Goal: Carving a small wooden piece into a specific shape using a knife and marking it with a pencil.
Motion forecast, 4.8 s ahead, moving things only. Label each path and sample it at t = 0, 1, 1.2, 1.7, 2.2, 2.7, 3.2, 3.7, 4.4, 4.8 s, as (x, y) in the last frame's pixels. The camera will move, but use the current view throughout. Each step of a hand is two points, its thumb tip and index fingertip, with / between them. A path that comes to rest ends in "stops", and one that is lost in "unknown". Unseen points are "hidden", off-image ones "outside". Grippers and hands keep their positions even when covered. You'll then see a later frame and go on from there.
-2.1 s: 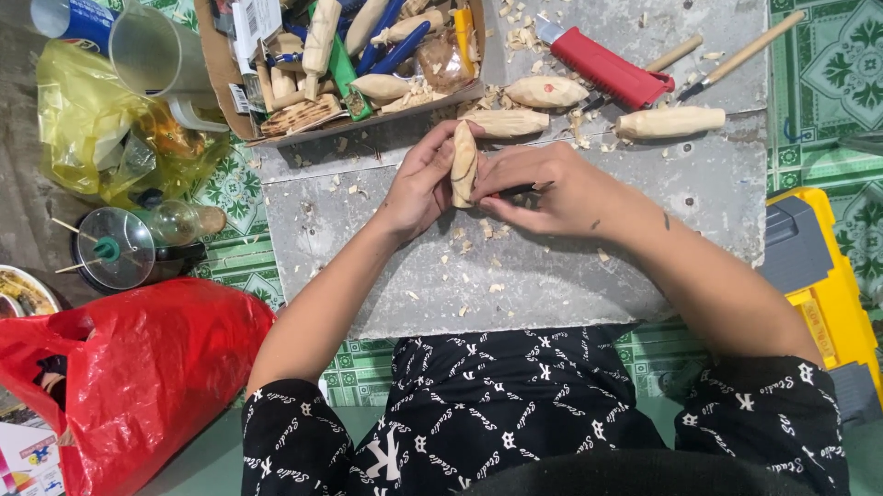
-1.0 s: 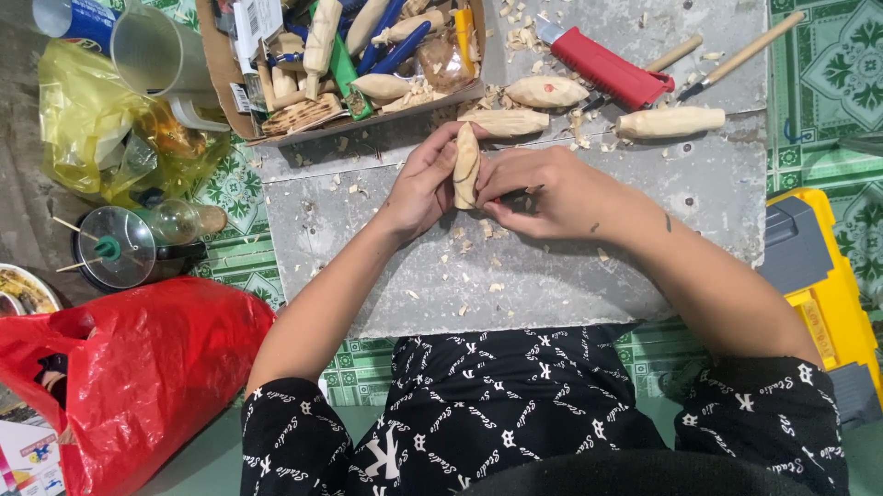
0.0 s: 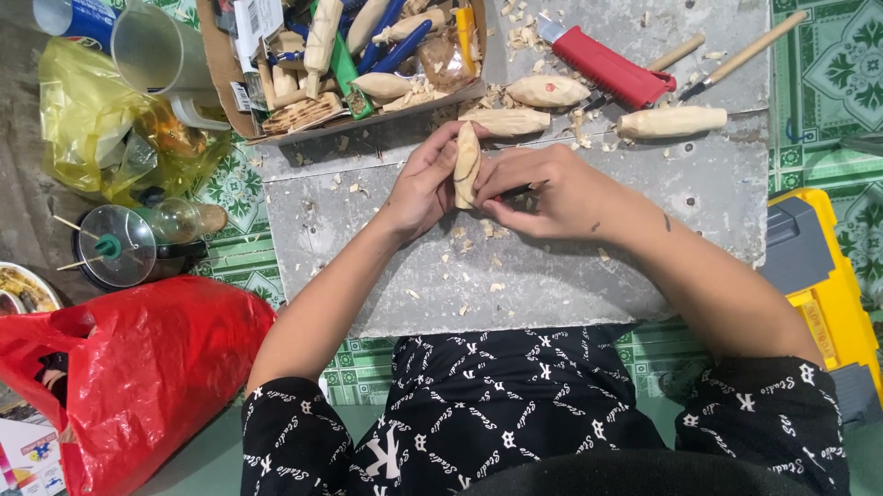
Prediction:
thin dark pencil: (512, 190) (517, 182) (519, 179) (520, 174) (527, 165) stops
right hand: (489, 204)/(475, 205) (490, 191)/(471, 197) (492, 191)/(478, 198) (496, 186)/(478, 195) (496, 182)/(479, 191) (497, 180)/(481, 191) (492, 176)/(474, 182) (496, 178)/(483, 187) (491, 174)/(476, 181) (494, 176)/(477, 182)

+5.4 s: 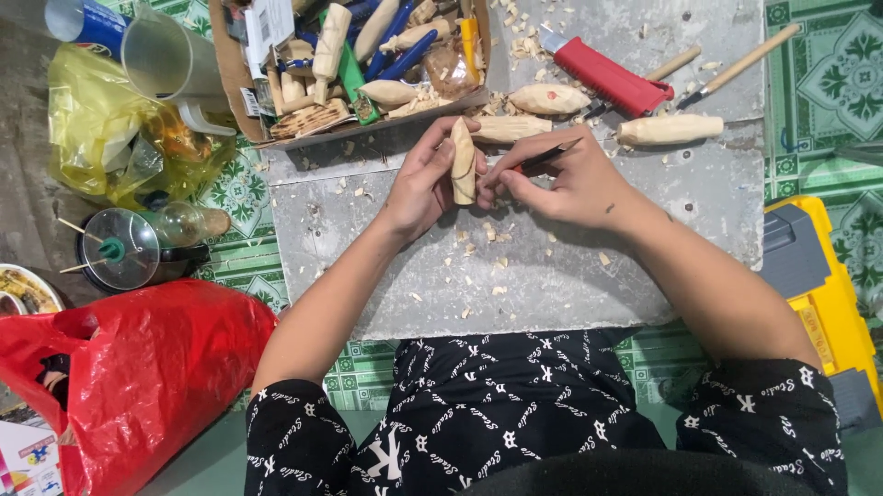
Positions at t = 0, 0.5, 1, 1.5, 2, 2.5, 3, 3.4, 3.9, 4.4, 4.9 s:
small tapered wooden piece with pencil marks: (464, 161) (461, 152) (471, 148) (482, 143) (491, 130) (497, 113) (497, 101) (494, 117) (506, 132) (490, 124) (498, 123)
thin dark pencil: (535, 160) (541, 162) (553, 143) (569, 142) (591, 127) (599, 131) (604, 125) (599, 124) (588, 122) (591, 117) (603, 106)
left hand: (449, 136)/(473, 121) (440, 126)/(470, 105) (449, 130)/(463, 104) (475, 145)/(450, 128) (490, 154)/(475, 113) (473, 131)/(477, 93) (457, 108)/(458, 85) (484, 137)/(483, 87) (505, 150)/(511, 113) (503, 150)/(493, 94) (509, 148)/(507, 96)
right hand: (498, 178)/(487, 185) (500, 179)/(492, 187) (523, 149)/(507, 156) (514, 153)/(514, 130) (520, 135)/(548, 122) (532, 126)/(555, 124) (533, 117)/(556, 119) (523, 123)/(557, 123) (525, 128)/(537, 111) (545, 102)/(527, 89) (549, 117)/(542, 131)

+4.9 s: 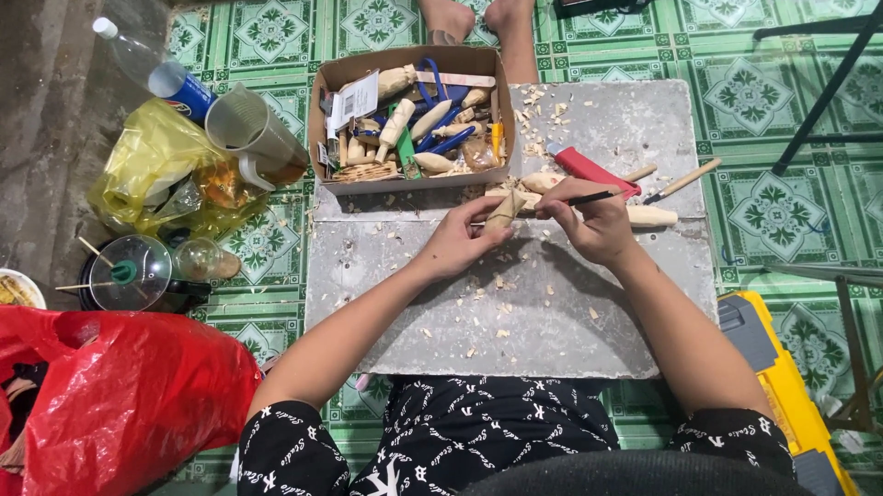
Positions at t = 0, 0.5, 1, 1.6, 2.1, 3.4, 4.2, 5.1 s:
small tapered wooden piece with pencil marks: (502, 215) (504, 222) (494, 213) (491, 214) stops
thin dark pencil: (579, 200) (579, 201) (574, 209) (569, 213) (549, 224) (544, 230) stops
left hand: (509, 232)/(509, 198) (512, 234)/(510, 211) (493, 208)/(503, 205) (498, 209)/(503, 201) (478, 194)/(497, 193) (483, 195)/(494, 198) stops
right hand: (545, 202)/(538, 215) (546, 202)/(542, 212) (538, 212)/(532, 219) (533, 213)/(524, 222) (521, 226)/(517, 227) (522, 226)/(512, 229) (522, 229)/(512, 231) (523, 233)/(513, 237)

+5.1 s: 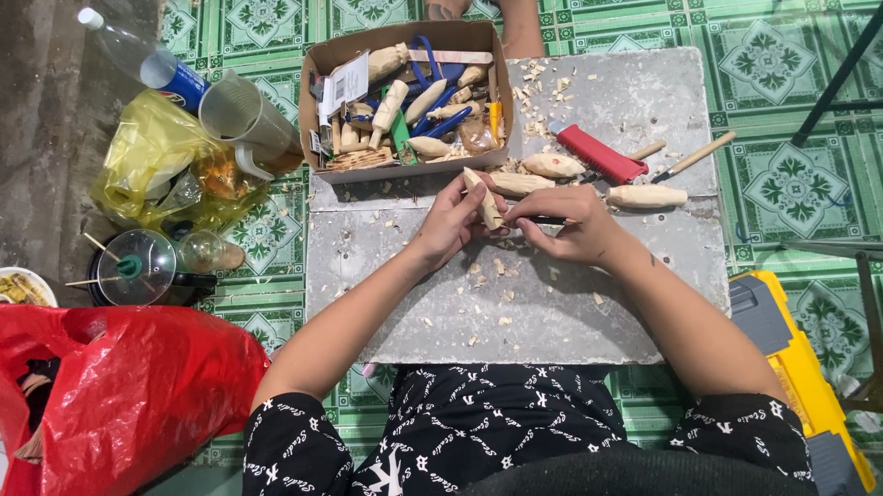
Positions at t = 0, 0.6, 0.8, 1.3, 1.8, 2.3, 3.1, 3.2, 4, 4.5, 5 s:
small tapered wooden piece with pencil marks: (483, 200) (484, 200) (484, 200) (484, 199) (483, 200) (480, 200) (479, 201) (477, 199) (475, 193) (492, 206) (500, 212)
thin dark pencil: (541, 219) (541, 216) (539, 223) (540, 219) (537, 221) (533, 227) (533, 227) (533, 221) (546, 211) (574, 190) (570, 193)
left hand: (482, 182)/(492, 183) (483, 183)/(493, 183) (484, 184)/(492, 183) (486, 184)/(491, 181) (487, 185)/(489, 180) (489, 184)/(487, 182) (485, 183)/(485, 182) (484, 181)/(484, 180) (475, 179)/(477, 175) (503, 219)/(486, 194) (512, 234)/(510, 198)
right hand: (519, 218)/(509, 223) (518, 214)/(507, 217) (515, 223)/(505, 225) (518, 217)/(506, 222) (515, 220)/(507, 225) (512, 226)/(505, 231) (512, 225)/(505, 230) (514, 221)/(505, 226) (522, 206)/(511, 210) (541, 180)/(531, 176) (535, 185)/(527, 180)

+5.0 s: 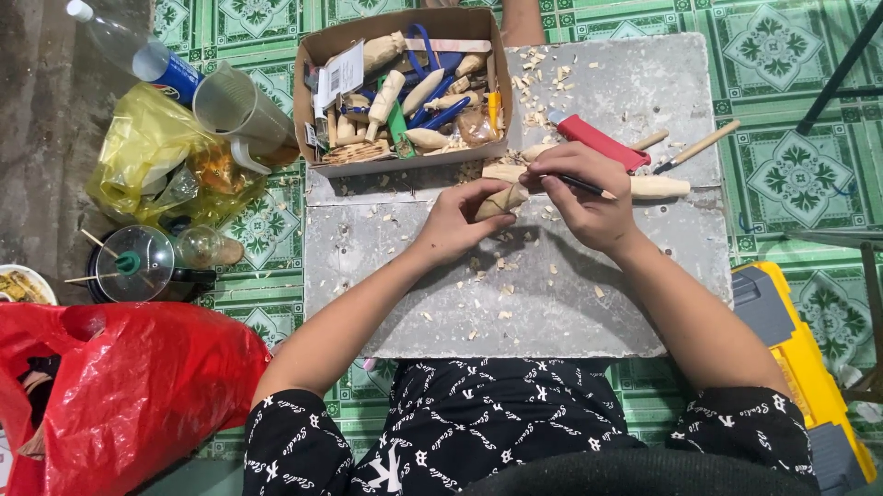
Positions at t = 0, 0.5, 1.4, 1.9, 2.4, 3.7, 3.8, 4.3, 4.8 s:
small tapered wooden piece with pencil marks: (501, 203) (486, 193) (486, 191) (484, 192) (485, 192) (485, 200) stops
thin dark pencil: (573, 182) (563, 192) (542, 220) (545, 214) (543, 216) (549, 208) (546, 214) (546, 215) (561, 195)
left hand: (513, 225)/(511, 188) (505, 206)/(499, 174) (503, 205)/(499, 187) (501, 206)/(498, 188) (501, 204)/(498, 190) (495, 206)/(500, 194) (494, 204)/(500, 193) (493, 209)/(501, 197) (509, 209)/(494, 196)
right hand: (536, 174)/(528, 170) (530, 184)/(522, 183) (515, 210)/(505, 206) (518, 204)/(510, 202) (516, 207)/(507, 203) (523, 199)/(513, 196) (521, 205)/(511, 202) (518, 207)/(509, 204) (536, 186)/(527, 187)

